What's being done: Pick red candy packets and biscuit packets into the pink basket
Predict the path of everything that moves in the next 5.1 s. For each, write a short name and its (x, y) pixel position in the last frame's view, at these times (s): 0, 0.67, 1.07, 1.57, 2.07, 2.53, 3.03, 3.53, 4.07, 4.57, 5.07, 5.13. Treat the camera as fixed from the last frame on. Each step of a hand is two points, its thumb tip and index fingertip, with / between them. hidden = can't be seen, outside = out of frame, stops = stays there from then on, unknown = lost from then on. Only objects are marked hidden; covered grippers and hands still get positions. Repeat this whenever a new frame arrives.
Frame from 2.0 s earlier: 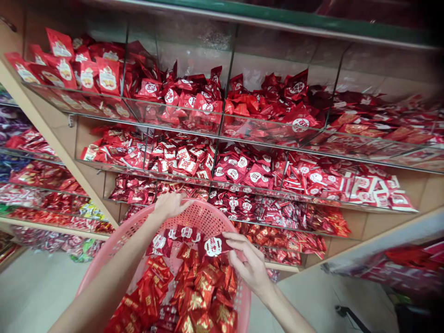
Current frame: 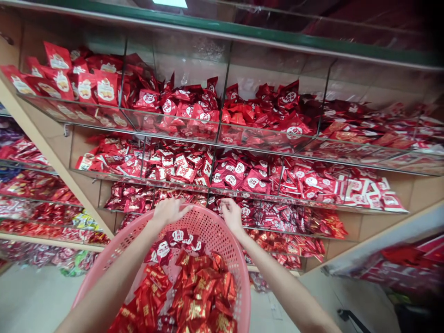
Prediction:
pink plastic basket: (170, 280) (168, 277) (167, 277) (169, 284) (169, 284) (170, 287) (168, 290) (168, 289) (170, 294) (169, 298) stops
dark red candy packet with white label: hidden (226, 203) (228, 221) (203, 235) (198, 236) (198, 237) (198, 239) (198, 240) (201, 242) stops
right hand: (222, 205)/(219, 202) (226, 196)/(227, 198) (233, 236)/(228, 232) (210, 240)/(208, 244) (208, 237)/(203, 236) (181, 243)/(176, 246) (166, 244)/(163, 246) (163, 239)/(164, 237) (184, 261)/(187, 257) (177, 271)/(181, 259) (165, 271)/(174, 278) (165, 275)/(175, 284)

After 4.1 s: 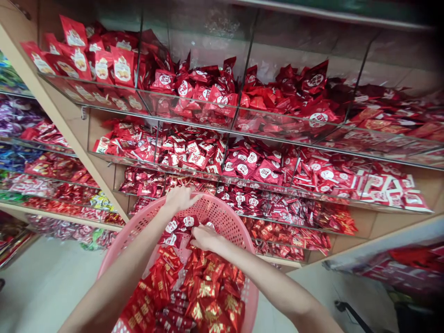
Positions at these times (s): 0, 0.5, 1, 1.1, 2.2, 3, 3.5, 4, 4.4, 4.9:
pink plastic basket: (181, 270) (180, 273) (180, 274) (180, 274) (181, 269) (191, 270) (194, 275) (219, 283) (216, 275) (216, 274)
dark red candy packet with white label: (210, 227) (209, 227) (208, 229) (209, 229) (210, 227) (214, 241) (216, 246) (241, 250) (236, 249) (233, 251)
left hand: (203, 195)/(193, 191) (202, 196)/(192, 190) (203, 196)/(192, 191) (203, 196)/(192, 191) (204, 195)/(194, 191) (200, 206)/(190, 206) (188, 209)/(177, 218) (203, 218)/(199, 224) (202, 215)/(191, 221) (201, 216)/(194, 222)
right hand: (193, 243)/(195, 239) (186, 251)/(190, 241) (176, 250)/(184, 257) (176, 253)/(185, 262) (208, 234)/(201, 241) (241, 241)/(233, 236) (244, 246)/(236, 240) (271, 246)/(260, 242) (265, 248)/(256, 243) (261, 252)/(254, 246)

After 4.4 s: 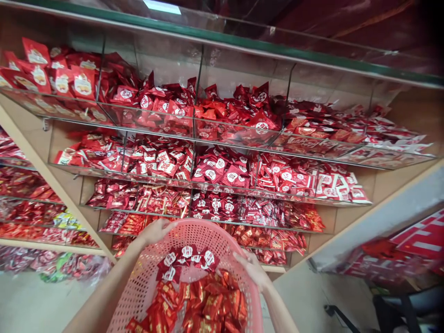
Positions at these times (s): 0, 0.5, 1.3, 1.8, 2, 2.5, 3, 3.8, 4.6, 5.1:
pink plastic basket: (186, 289) (187, 288) (178, 287) (178, 287) (175, 288) (177, 290) (178, 293) (177, 286) (176, 289) (176, 291)
dark red candy packet with white label: hidden hidden hidden hidden (236, 215) (226, 217) (182, 242) stops
dark red candy packet with white label: hidden hidden hidden hidden hidden hidden hidden (225, 216) (224, 215) (187, 261)
left hand: (176, 225)/(165, 233) (175, 226)/(168, 233) (173, 222)/(165, 230) (173, 221)/(169, 226) stops
right hand: (235, 253)/(229, 249) (232, 258)/(228, 253) (227, 251)/(222, 247) (237, 224)/(235, 218) (237, 219)/(234, 218) (233, 213)/(232, 214) (186, 236)/(190, 238) (225, 217)/(222, 214) (227, 211)/(224, 211) (195, 255)/(194, 257)

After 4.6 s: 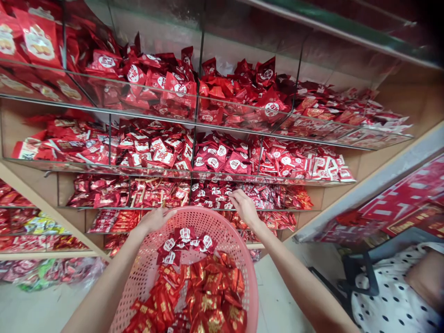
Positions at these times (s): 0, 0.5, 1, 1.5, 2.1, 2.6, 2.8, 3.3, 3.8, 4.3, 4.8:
dark red candy packet with white label: (227, 203) (192, 251) (192, 256) (193, 257) (192, 257) (193, 256) (193, 255) (191, 256) stops
dark red candy packet with white label: hidden hidden hidden (217, 198) (224, 199) (206, 232) (200, 242) (204, 251) stops
right hand: (230, 198)/(226, 199) (199, 245)/(198, 246) (206, 226)/(204, 229) (215, 203)/(213, 203) (228, 195)/(226, 198) (204, 225)/(203, 227) (194, 243)/(194, 244) (192, 238)/(191, 237) (218, 198)/(215, 197) (208, 204)/(206, 204) (216, 195)/(216, 198)

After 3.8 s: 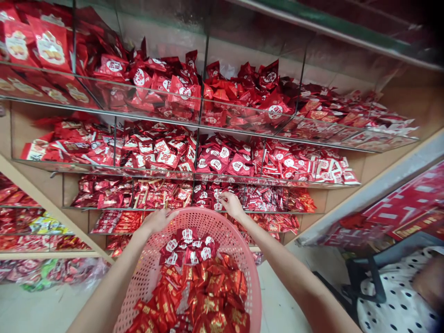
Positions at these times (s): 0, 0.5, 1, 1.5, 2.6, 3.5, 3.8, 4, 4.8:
dark red candy packet with white label: (218, 205) (211, 202) (211, 201) (186, 252) (187, 256) stops
dark red candy packet with white label: hidden hidden hidden hidden (217, 195) (204, 227) (206, 233) stops
right hand: (221, 199)/(217, 198) (210, 206)/(209, 206) (219, 196)/(219, 199) (192, 243)/(194, 244) (212, 194)/(214, 197) (212, 225)/(215, 228) (213, 232)/(216, 234) (212, 233)/(215, 236) (201, 195)/(204, 203)

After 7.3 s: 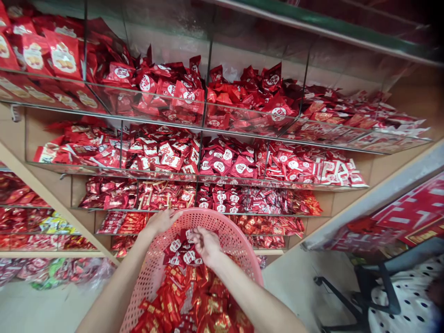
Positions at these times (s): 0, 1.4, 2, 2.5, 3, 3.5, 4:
dark red candy packet with white label: hidden (227, 198) (227, 197) (229, 201) (191, 237) stops
right hand: (199, 226)/(197, 230) (227, 196)/(227, 191) (227, 194)/(227, 195) (228, 199)/(226, 200) (192, 235)/(193, 237) (196, 229)/(192, 231) (221, 191)/(220, 193)

